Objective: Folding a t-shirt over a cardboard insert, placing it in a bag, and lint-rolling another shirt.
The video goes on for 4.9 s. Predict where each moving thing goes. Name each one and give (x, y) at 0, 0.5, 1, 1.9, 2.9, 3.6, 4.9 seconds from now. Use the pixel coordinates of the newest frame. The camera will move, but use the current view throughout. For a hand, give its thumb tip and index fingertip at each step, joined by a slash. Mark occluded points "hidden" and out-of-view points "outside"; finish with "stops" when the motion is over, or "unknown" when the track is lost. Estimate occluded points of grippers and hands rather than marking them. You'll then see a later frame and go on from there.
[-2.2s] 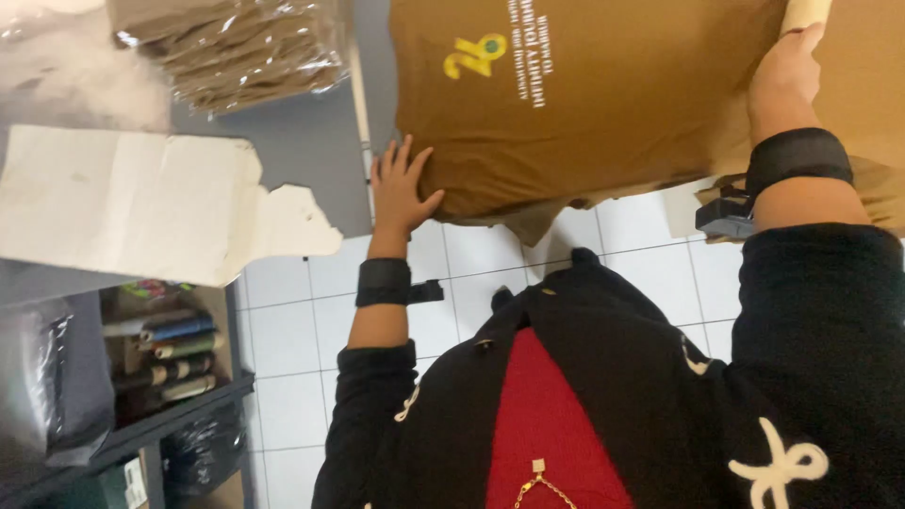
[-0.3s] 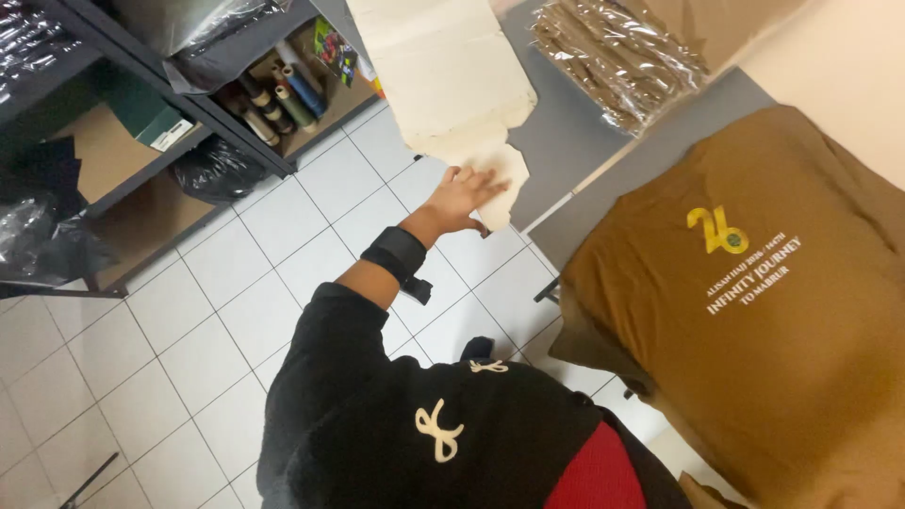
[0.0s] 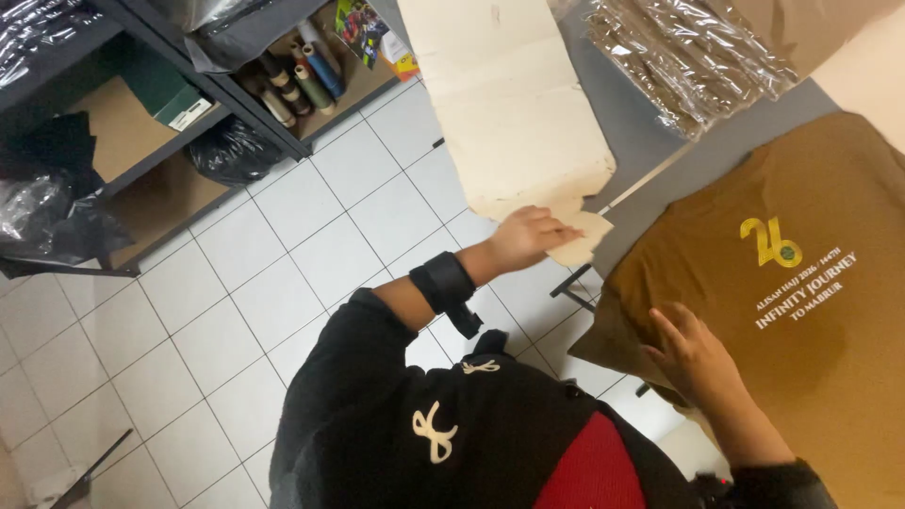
brown long-sleeved t-shirt: (792, 325) (792, 325) (792, 325) (792, 325) (792, 325) (792, 325) (707, 301)
white cardboard insert: (512, 106) (571, 145) (791, 272) (863, 241) outside (904, 347) (822, 280)
left hand: (552, 242)/(580, 232) (540, 262)/(560, 222) (539, 159)/(567, 147) (585, 126)/(595, 84) (603, 138)/(624, 89) (598, 143)/(617, 99) (557, 175)/(533, 104)
right hand: (653, 350)/(662, 313) (681, 280)/(680, 259) unknown

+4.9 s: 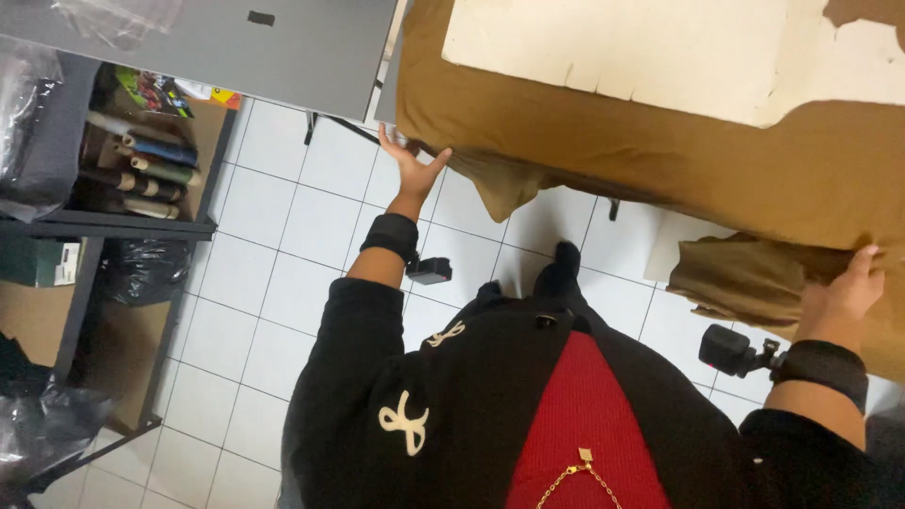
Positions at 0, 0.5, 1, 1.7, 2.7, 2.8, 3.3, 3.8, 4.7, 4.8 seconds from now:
brown long-sleeved t-shirt: (651, 120) (627, 128) (607, 97) (624, 71) (682, 59) (678, 63) (628, 58) (643, 48) (644, 60) (643, 60)
left hand: (450, 149)/(384, 120) (393, 216)/(395, 219) outside (494, 113)/(498, 64) outside outside (499, 92)/(498, 81) (486, 91)/(484, 41) (488, 83)/(478, 44) (487, 84)/(474, 41)

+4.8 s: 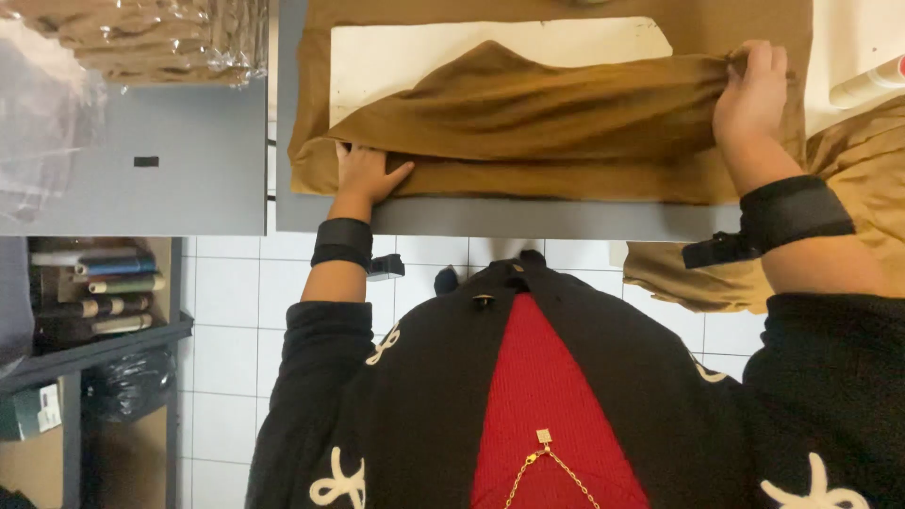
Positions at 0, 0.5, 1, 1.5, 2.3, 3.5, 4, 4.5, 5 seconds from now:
brown long-sleeved t-shirt: (552, 113) (568, 108) (568, 108) (561, 80) (598, 21) (586, 93) (592, 96) (560, 97) (557, 69)
left hand: (412, 168)/(390, 129) (411, 159)/(386, 121) (386, 125)/(369, 110) outside outside (513, 100)/(511, 95) (232, 163)/(209, 153) (381, 142)/(372, 125) (334, 138)/(340, 131)
right hand: (737, 80)/(741, 67) (700, 135)/(718, 89) (804, 53)/(820, 9) outside outside (699, 157)/(729, 119) (705, 163)/(733, 127) (739, 129)/(757, 104) (831, 107)/(821, 93)

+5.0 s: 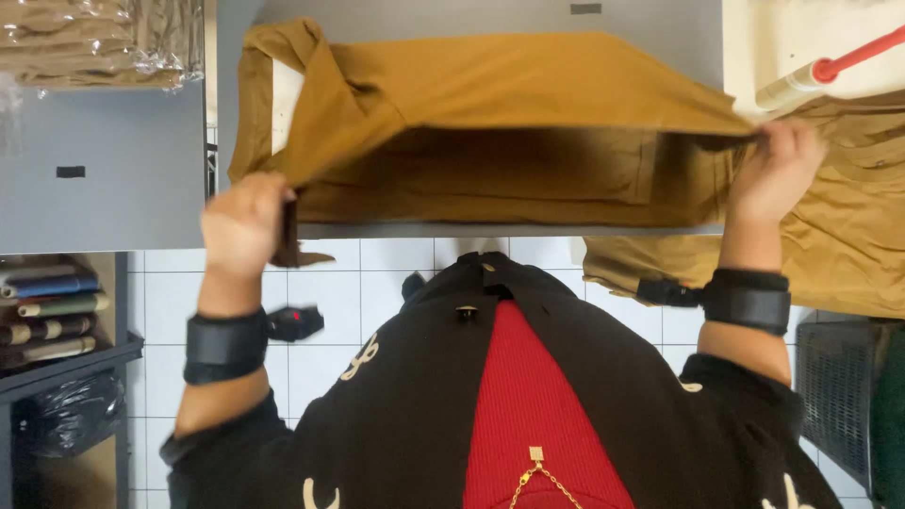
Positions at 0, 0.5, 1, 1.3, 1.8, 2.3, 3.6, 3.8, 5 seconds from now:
brown long-sleeved t-shirt: (502, 120) (492, 162) (491, 171) (490, 167) (500, 174) (506, 161) (512, 172) (506, 176) (496, 197)
left hand: (279, 195)/(284, 188) (349, 247)/(331, 229) (364, 264)/(340, 249) (366, 261)/(341, 253) (361, 251)/(336, 240) (377, 246)/(352, 241) (377, 269)/(358, 262) (388, 269)/(374, 257) (378, 263)/(382, 223)
right hand: (767, 148)/(757, 135) (708, 204)/(709, 187) (754, 138)/(743, 126) (709, 207)/(699, 195) (724, 207)/(725, 187) (757, 129)/(780, 106) (704, 213)/(684, 176) (634, 228)/(613, 197) (542, 264)/(529, 230)

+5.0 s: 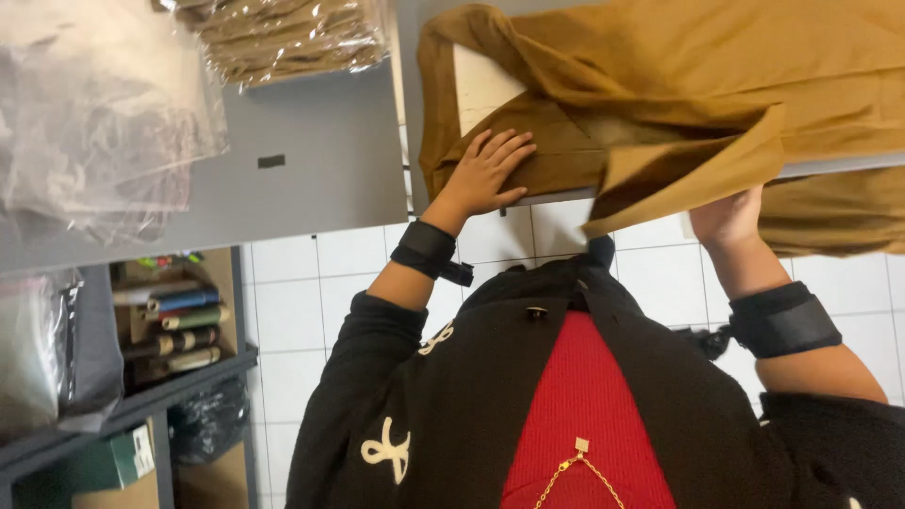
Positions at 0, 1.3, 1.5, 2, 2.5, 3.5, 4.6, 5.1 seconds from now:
brown long-sleeved t-shirt: (672, 99) (668, 91) (645, 90) (663, 75) (680, 90) (673, 76) stops
white cardboard insert: hidden hidden hidden hidden hidden (431, 102) (298, 181) (294, 162)
left hand: (524, 191)/(531, 146) (507, 117)/(525, 106) (460, 143)/(465, 141) (478, 159)/(486, 127) (506, 107)/(498, 104) (442, 106)/(427, 110) (122, 194)/(73, 205) (280, 177)/(224, 164)
right hand: (752, 158)/(725, 127) (702, 314)/(713, 298) (735, 310)/(728, 275) outside outside (827, 67)/(839, 22) unknown

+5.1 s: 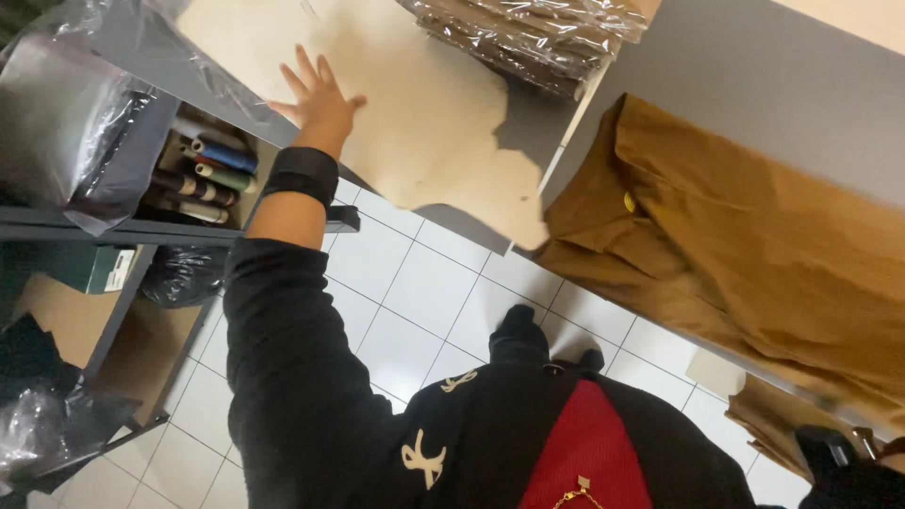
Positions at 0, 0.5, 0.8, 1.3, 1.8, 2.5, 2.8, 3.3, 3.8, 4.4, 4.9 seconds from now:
brown long-sleeved t-shirt: (764, 254) (764, 254) (714, 232) (674, 211) (677, 222) (673, 237) (690, 232) (746, 254) (693, 217) (716, 214) (685, 211)
white cardboard insert: (375, 92) (384, 22) (380, 106) stops
left hand: (363, 103)/(315, 53) (492, 169)/(502, 111) (558, 206)/(561, 154) (610, 227)/(610, 180) (605, 254)/(603, 210) (601, 253)/(603, 209) (613, 251)/(614, 209) (588, 245)/(601, 210) (617, 257)/(632, 220) (626, 246)/(642, 207) (638, 258)/(654, 219)

